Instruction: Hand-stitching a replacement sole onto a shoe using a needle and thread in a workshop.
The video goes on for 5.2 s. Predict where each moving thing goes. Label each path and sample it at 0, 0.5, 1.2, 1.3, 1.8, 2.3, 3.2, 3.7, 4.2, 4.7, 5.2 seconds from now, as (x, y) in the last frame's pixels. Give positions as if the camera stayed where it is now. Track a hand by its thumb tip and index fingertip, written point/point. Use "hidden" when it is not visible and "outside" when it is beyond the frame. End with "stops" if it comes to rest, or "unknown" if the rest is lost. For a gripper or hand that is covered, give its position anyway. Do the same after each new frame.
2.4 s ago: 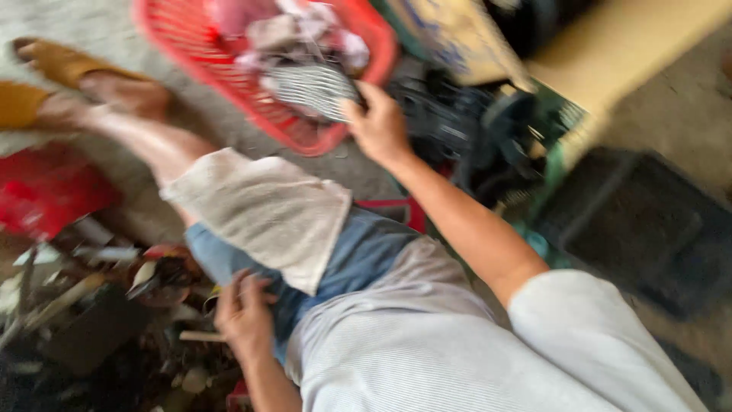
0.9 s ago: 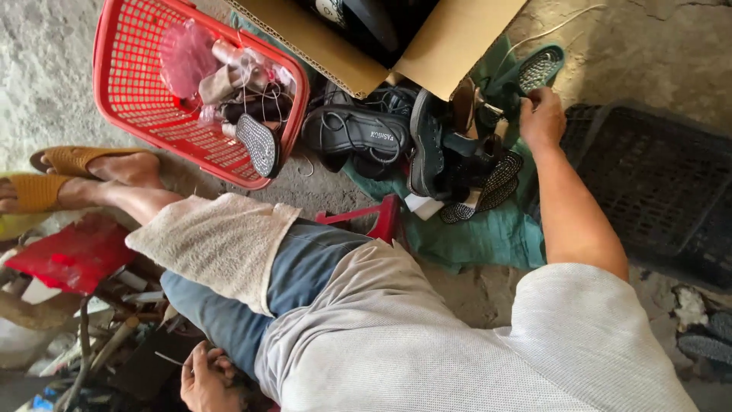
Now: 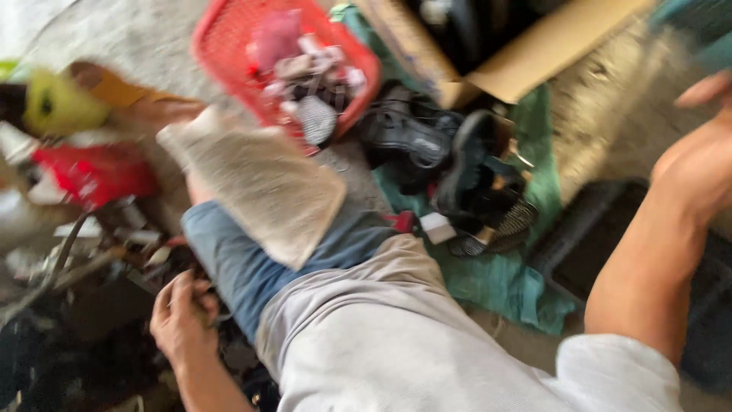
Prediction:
teal slide sandal with white stitching: (700, 29) (281, 217) (275, 215) (273, 212) (238, 244) (223, 255) (223, 255) (230, 235) (230, 227) (216, 229) (210, 230)
stitching awl needle: (195, 292) (205, 307) (195, 254) (183, 259) (152, 274) (108, 319) (144, 285) (176, 280) (169, 249) (200, 235) (192, 233)
left hand: (186, 275)/(190, 277) (228, 296)/(204, 269) (209, 245)/(199, 227) (195, 249)/(182, 233) (182, 253)/(131, 232) (130, 302)/(117, 287) (160, 271)/(163, 279) (181, 262)/(179, 297) (173, 274)/(162, 249) (205, 263)/(196, 237) (202, 257)/(184, 232)
right hand: outside/(727, 81) (220, 288)/(228, 280) (255, 192)/(254, 183) (262, 184)/(258, 179) (217, 255)/(217, 232) (192, 251)/(164, 235) (161, 274)/(175, 237) (210, 230)/(231, 231) (223, 211)/(245, 231) (210, 216)/(227, 243) (205, 218)/(221, 243)

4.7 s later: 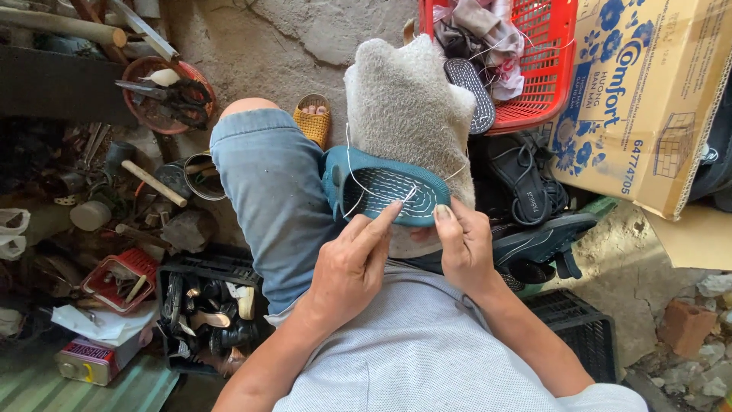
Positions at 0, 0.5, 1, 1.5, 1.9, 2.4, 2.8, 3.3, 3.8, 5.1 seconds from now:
teal slide sandal with white stitching: (387, 189) (386, 189) (383, 185) (378, 188) (382, 190) (402, 183) (327, 246) (376, 200) (372, 203) (380, 205)
stitching awl needle: (400, 205) (399, 200) (360, 194) (352, 213) (364, 214) (375, 216) (341, 219) (295, 224) (243, 229) (370, 222)
left hand: (383, 235)/(398, 206) (386, 229)/(398, 197) (359, 220)/(368, 202) (375, 206)/(371, 181) (382, 208)/(381, 203) (376, 226)/(376, 215) (319, 275)/(343, 273) (295, 251)/(303, 270) (258, 230)/(256, 208) (354, 241)/(370, 220)
right hand: (442, 205)/(421, 233) (439, 205)/(417, 229) (428, 205)/(421, 228) (416, 224)/(420, 235) (433, 189)/(438, 207) (483, 159)/(492, 176) (438, 170)/(434, 160) (419, 182)/(416, 166) (450, 207)/(443, 233) (419, 223)/(401, 195)

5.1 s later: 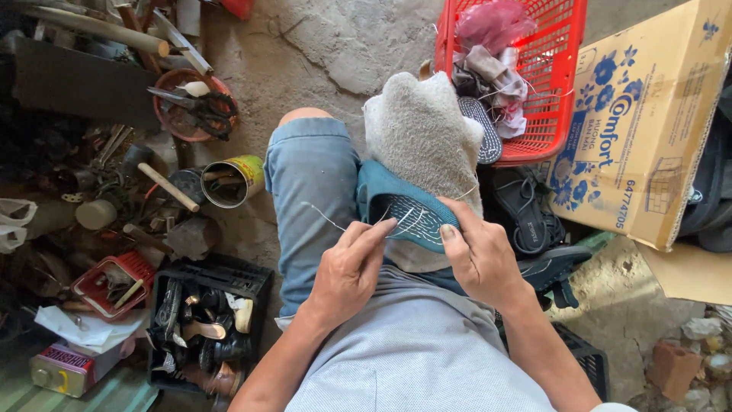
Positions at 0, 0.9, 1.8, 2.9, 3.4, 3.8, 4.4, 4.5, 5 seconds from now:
teal slide sandal with white stitching: (406, 209) (404, 209) (396, 223) (410, 216) (407, 212) (414, 211) stops
left hand: (380, 242)/(396, 222) (390, 239)/(406, 221) (397, 242)/(391, 217) (401, 237)/(409, 234) (394, 255)/(397, 281) (375, 241)/(384, 251) (384, 242)/(401, 223) (387, 240)/(402, 221) (362, 230)/(371, 212)
right hand: (444, 226)/(425, 202) (444, 226)/(421, 203) (487, 227)/(472, 235) (499, 177)/(498, 200) (429, 238)/(426, 192) (453, 213)/(433, 197) (448, 215)/(429, 195) stops

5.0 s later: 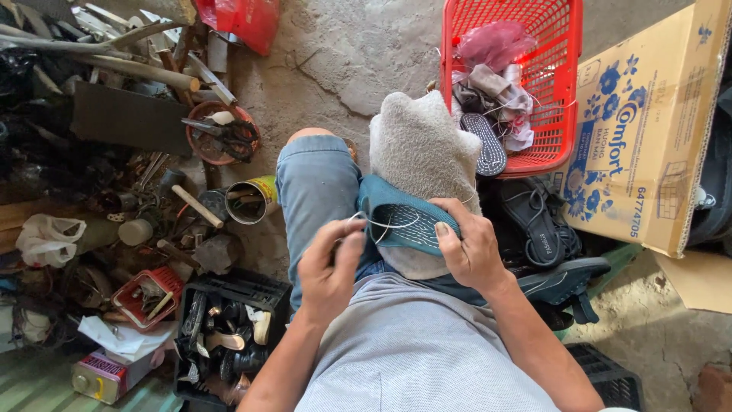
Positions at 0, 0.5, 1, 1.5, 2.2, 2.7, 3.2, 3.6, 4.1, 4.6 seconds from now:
stitching awl needle: (394, 229) (388, 232) (388, 228) (382, 235) (357, 219) (378, 237) (376, 236) (382, 234) (389, 232) (396, 229)
left hand: (356, 236)/(364, 219) (387, 252)/(393, 222) (392, 244)/(403, 237) (398, 249)/(376, 205) (356, 220)/(323, 178) (382, 240)/(370, 203) (369, 247)/(376, 229) (322, 242)/(326, 234) (401, 236)/(399, 216) (408, 225)/(406, 224)
right hand: (440, 222)/(425, 206) (441, 221)/(425, 206) (442, 222)/(426, 207) (439, 223)/(422, 208) (442, 220)/(423, 213) (418, 226)/(408, 213) (416, 259)/(405, 256) (419, 268)/(426, 203) (445, 231)/(424, 230) (434, 233)/(417, 226)

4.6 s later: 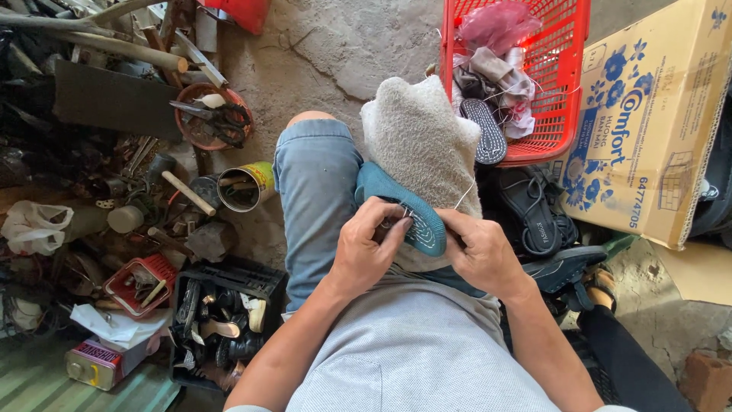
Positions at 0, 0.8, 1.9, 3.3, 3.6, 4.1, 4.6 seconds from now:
teal slide sandal with white stitching: (403, 209) (411, 209) (414, 218) (372, 229) (367, 231) (398, 226) (400, 222)
stitching awl needle: (395, 220) (375, 232) (376, 220) (355, 255) (346, 251) (398, 246) (383, 240)
left hand: (407, 216)/(405, 215) (384, 233)/(393, 226) (395, 217)/(397, 245) (395, 281)/(374, 244) (382, 272)/(361, 240) (437, 273)/(409, 232) (400, 237)/(384, 220)
right hand: (434, 224)/(416, 218) (473, 192)/(463, 190) (500, 162)/(499, 182) (402, 253)/(403, 260) (447, 245)/(446, 256) (438, 268)/(439, 215) (431, 230)/(418, 205)

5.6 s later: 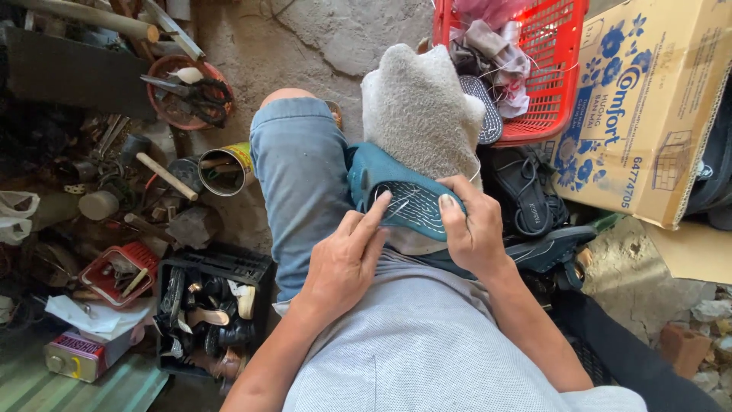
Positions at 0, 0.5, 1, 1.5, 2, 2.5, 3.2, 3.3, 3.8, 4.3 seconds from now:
teal slide sandal with white stitching: (405, 193) (403, 192) (393, 190) (536, 141) (547, 141) (543, 159) stops
black sole with white stitching: (482, 109) (482, 109) (482, 109) (482, 109) (482, 109) (521, 79) (377, 190) (364, 199) (336, 180) (394, 176)
stitching awl needle: (391, 211) (354, 188) (315, 165) (274, 141) (264, 132) hidden hidden hidden hidden hidden
left hand: (378, 232)/(388, 193) (381, 224)/(403, 196) (312, 208)/(317, 191) (308, 154)/(312, 151) (301, 142)/(307, 140) (308, 127)/(319, 124) (358, 184)/(345, 145) (343, 198)/(330, 155) (303, 184)/(290, 140) (378, 194)/(342, 136)
right hand: (446, 196)/(431, 190) (445, 197)/(431, 188) (448, 201)/(443, 188) (570, 168)/(560, 179) (550, 139)/(558, 127) (509, 114)/(537, 82) (450, 213)/(474, 173) (455, 204)/(489, 155) (350, 226)/(343, 180) (447, 193)/(424, 164)

